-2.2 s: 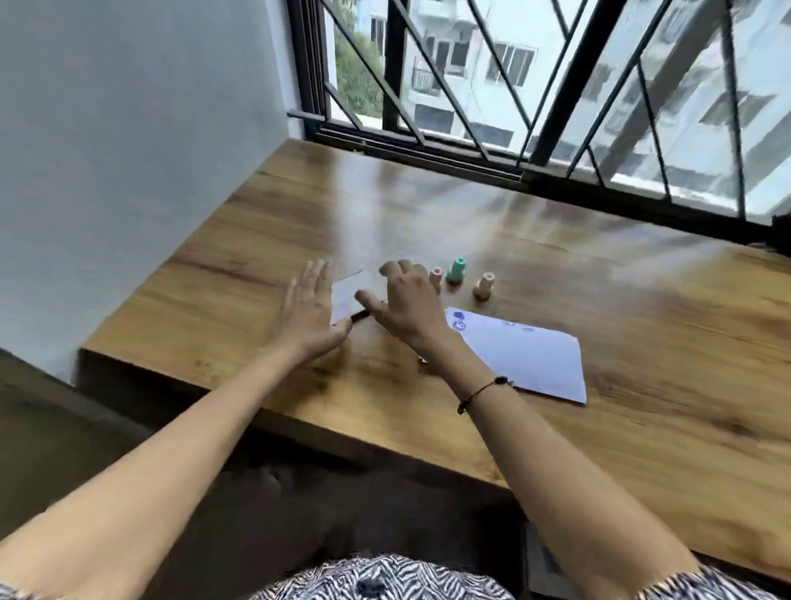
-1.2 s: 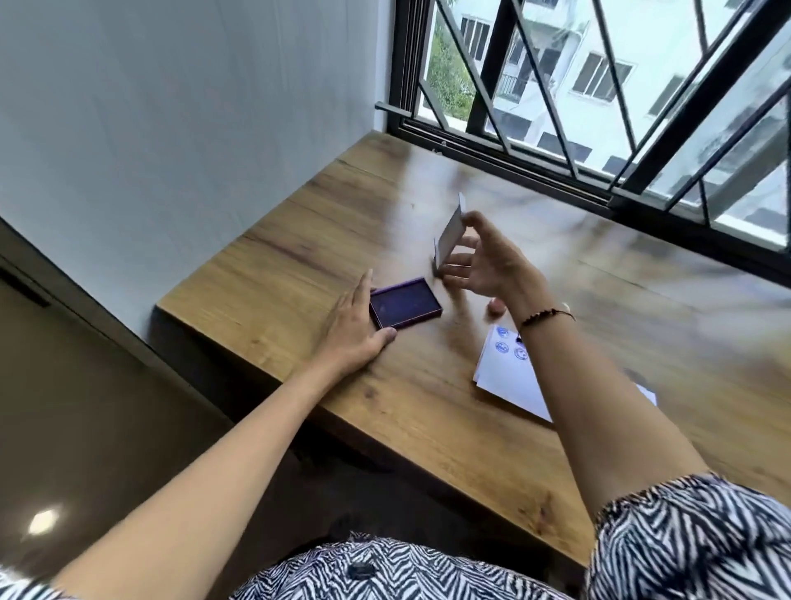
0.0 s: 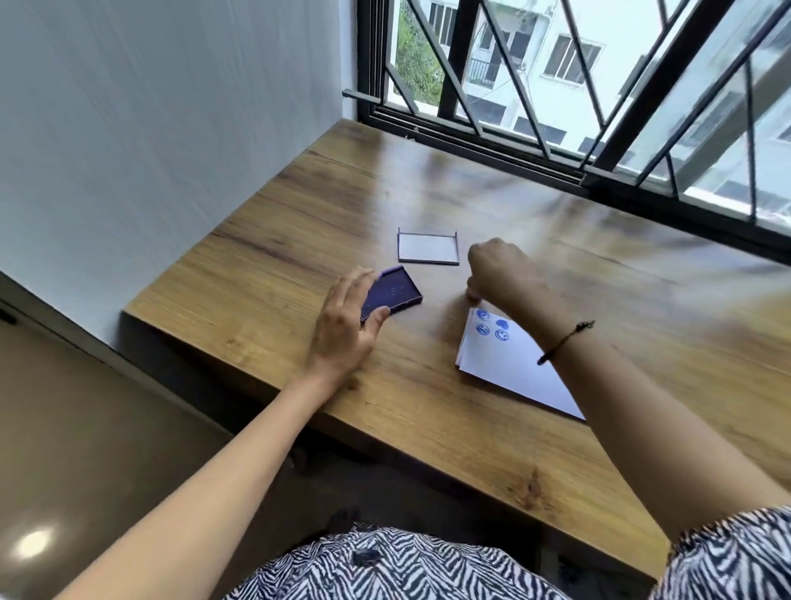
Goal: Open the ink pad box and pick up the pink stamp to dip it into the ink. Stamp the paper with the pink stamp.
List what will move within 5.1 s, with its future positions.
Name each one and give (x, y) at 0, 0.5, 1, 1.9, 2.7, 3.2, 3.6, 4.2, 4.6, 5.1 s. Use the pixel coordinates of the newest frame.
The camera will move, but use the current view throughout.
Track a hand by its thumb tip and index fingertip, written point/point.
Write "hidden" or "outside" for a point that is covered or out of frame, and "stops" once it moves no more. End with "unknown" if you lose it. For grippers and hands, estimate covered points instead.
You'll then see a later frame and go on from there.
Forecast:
pink stamp: (475, 289) (399, 292) (395, 277) hidden (531, 345) (534, 329) (521, 330) (538, 326) (550, 323) (568, 319)
pink stamp cap with yellow sticker: (473, 296) (387, 292) (335, 295) (344, 295) (485, 359) (501, 361) stops
left hand: (384, 305)/(374, 272) (388, 301)/(385, 281) (340, 293)/(341, 289) (346, 297)/(346, 293) (488, 368)/(485, 355) (505, 371)/(500, 357) stops
right hand: (481, 283)/(482, 275) (402, 295)/(401, 284) (399, 272)/(393, 271) (377, 289)/(372, 289) (522, 339)/(525, 333) (530, 328)/(529, 323) (528, 324)/(523, 323) (530, 325)/(518, 327) (522, 330)/(514, 328) (557, 314)/(559, 310)

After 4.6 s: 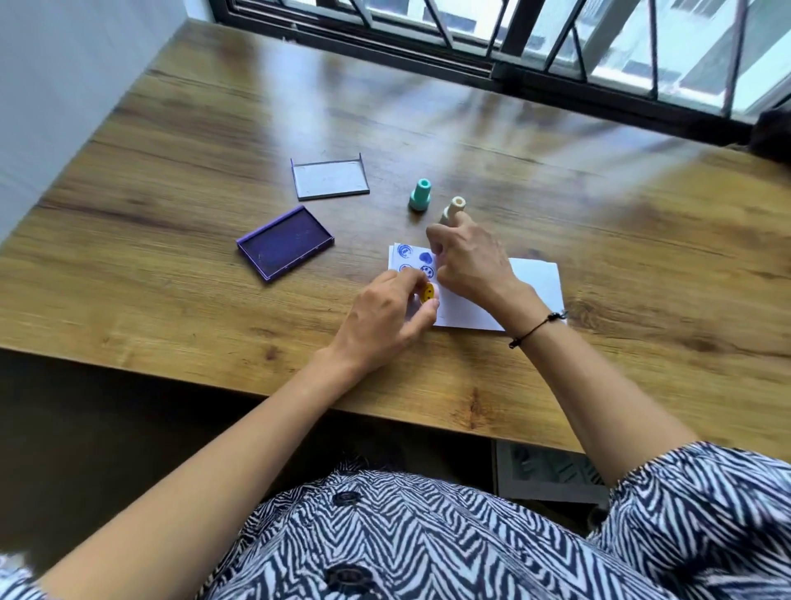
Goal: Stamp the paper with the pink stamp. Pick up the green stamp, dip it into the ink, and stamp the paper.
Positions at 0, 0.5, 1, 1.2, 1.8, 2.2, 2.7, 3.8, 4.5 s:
pink stamp: (469, 240) (484, 232) (458, 256) (446, 254) (370, 224) (234, 226) (225, 211) stops
green stamp: (420, 194) (420, 194) (420, 194) (420, 194) (420, 194) (420, 194) (420, 194) (301, 220) (272, 244)
pink stamp cap with yellow sticker: (426, 292) (427, 290) (424, 265) (426, 257) (359, 228) (237, 235) (230, 223) stops
green stamp cap: (418, 205) (418, 205) (418, 205) (418, 205) (418, 205) (418, 205) hidden (291, 226) (243, 253)
left hand: (433, 298)/(425, 287) (433, 297)/(425, 287) (429, 272)/(431, 265) (432, 264)/(436, 256) (361, 223)/(365, 235) (229, 263)/(231, 256) (256, 253)/(257, 241) (288, 236)/(292, 229) (244, 259)/(240, 252)
right hand: (446, 253)/(437, 253) (477, 230)/(477, 225) (447, 255)/(452, 248) (436, 252)/(441, 245) (358, 226)/(368, 221) (231, 207)/(222, 205) (305, 164)/(292, 147) (304, 229)/(290, 220) (270, 240)/(265, 235)

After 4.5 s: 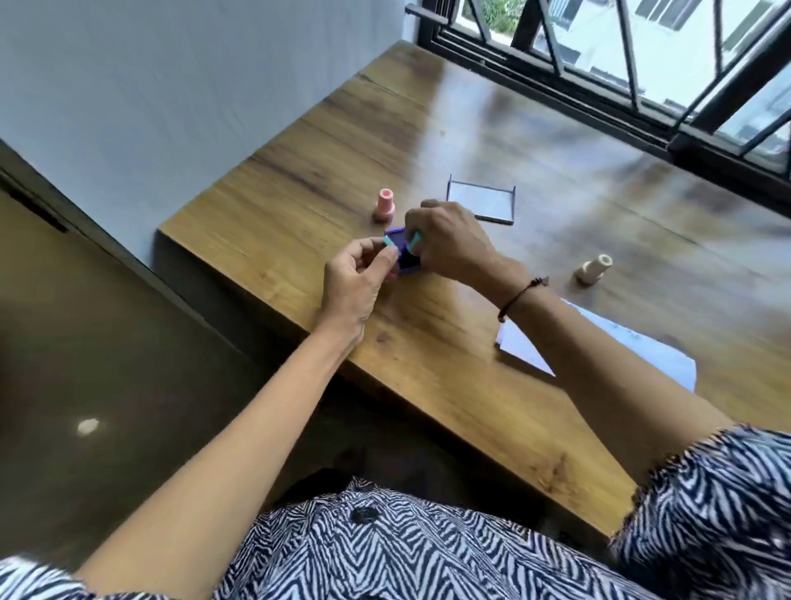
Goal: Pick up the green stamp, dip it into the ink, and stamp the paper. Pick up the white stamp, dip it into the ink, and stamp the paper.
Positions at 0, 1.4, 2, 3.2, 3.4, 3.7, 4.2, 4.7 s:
green stamp: (414, 242) (610, 315) (578, 323) (645, 320) (638, 333) (591, 325) (522, 271) (411, 197)
green stamp cap: (389, 242) (552, 328) (550, 327) (549, 327) (549, 327) (552, 311) (502, 269) (465, 244)
left hand: (392, 247)/(392, 241) (549, 338)/(548, 322) (551, 335)/(547, 319) (550, 337)/(549, 317) (552, 337)/(550, 318) (555, 323)/(564, 305) (502, 279)/(507, 270) (394, 231)/(400, 218)
right hand: (416, 238)/(412, 233) (601, 314)/(604, 306) (576, 320)/(575, 310) (636, 316)/(644, 308) (629, 329)/(642, 321) (586, 322)/(593, 313) (517, 273)/(521, 265) (408, 196)/(408, 190)

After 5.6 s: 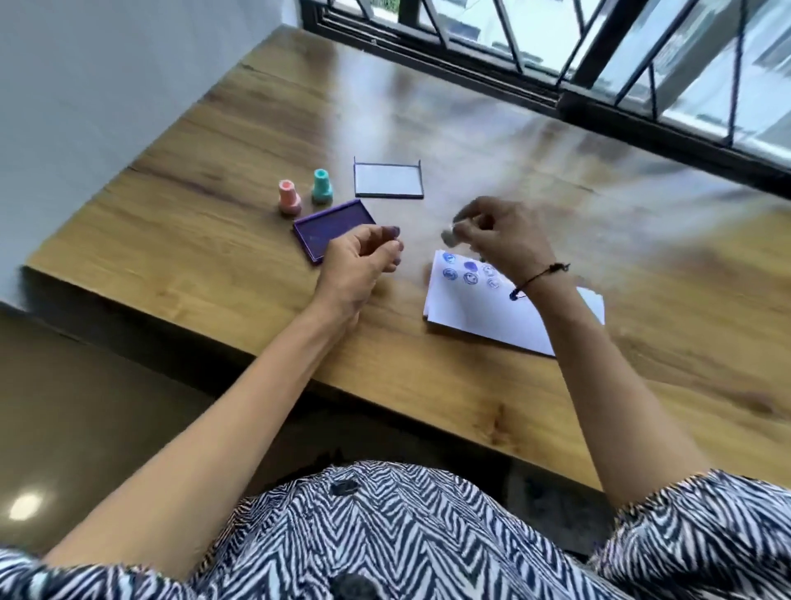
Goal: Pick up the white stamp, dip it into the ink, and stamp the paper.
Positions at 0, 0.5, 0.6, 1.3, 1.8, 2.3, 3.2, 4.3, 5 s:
white stamp: (457, 234) (384, 240) (376, 241) hidden hidden (433, 218) (512, 278) (526, 271) (510, 271)
white stamp cap with orange sticker: (449, 238) (376, 240) (367, 242) (316, 252) (319, 255) (362, 254) (484, 283) (485, 289) (484, 268)
left hand: (396, 244)/(398, 232) (379, 246)/(378, 243) (370, 248)/(367, 244) (321, 258)/(318, 257) (325, 261)/(321, 254) (369, 264)/(365, 262) (490, 295)/(480, 286) (491, 298)/(484, 288) (483, 281)/(486, 271)
right hand: (459, 227)/(455, 227) (393, 235)/(388, 239) (385, 237)/(378, 240) (336, 212)/(331, 215) (338, 220)/(331, 219) (432, 218)/(432, 210) (521, 270)/(512, 267) (537, 265)/(520, 265) (501, 267)/(505, 259)

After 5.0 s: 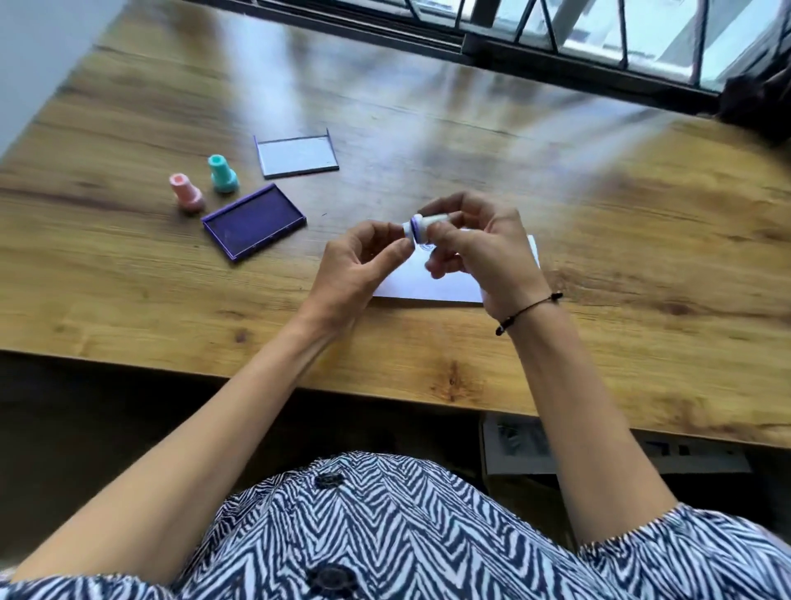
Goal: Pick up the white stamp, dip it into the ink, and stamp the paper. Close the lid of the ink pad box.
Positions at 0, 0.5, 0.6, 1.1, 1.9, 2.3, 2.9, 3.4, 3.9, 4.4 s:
white ink pad lid: (297, 155) (297, 155) (297, 155) (289, 153) (276, 149) (281, 146) (286, 185) (288, 202) (269, 183) (241, 218)
white stamp: (429, 228) (387, 221) (373, 216) (255, 151) (228, 145) stops
white stamp cap with orange sticker: (408, 230) (374, 222) (360, 217) (248, 159) (233, 160) stops
left hand: (408, 244)/(410, 233) (375, 230)/(378, 227) (363, 225)/(365, 221) (241, 222)/(250, 230) (261, 218)/(264, 215) (271, 219)/(276, 215) (295, 245)/(279, 102) (293, 266)/(283, 142) (258, 255)/(219, 123) (230, 254)/(180, 191)
right hand: (421, 226)/(423, 216) (387, 219)/(382, 213) (374, 214)/(369, 207) (256, 141)/(245, 141) (254, 165)/(306, 134) (262, 161)/(307, 124) (304, 140)/(270, 184) (275, 210)/(300, 156) (250, 225)/(309, 169) (222, 243)/(284, 199)

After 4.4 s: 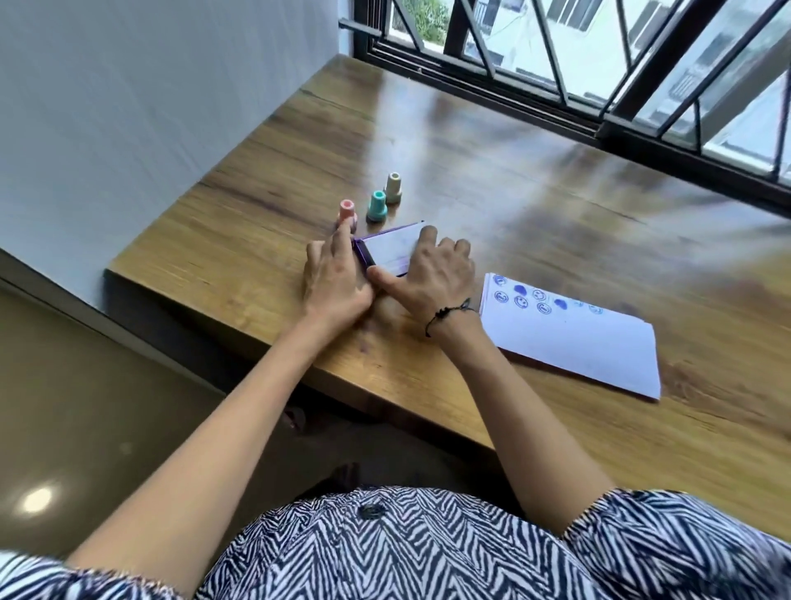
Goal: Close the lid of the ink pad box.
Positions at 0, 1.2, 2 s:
left hand: (371, 274)/(349, 214) (366, 285)/(345, 216) (361, 287)/(348, 216)
right hand: (369, 264)/(426, 238) (361, 268)/(414, 243) (357, 269)/(408, 244)

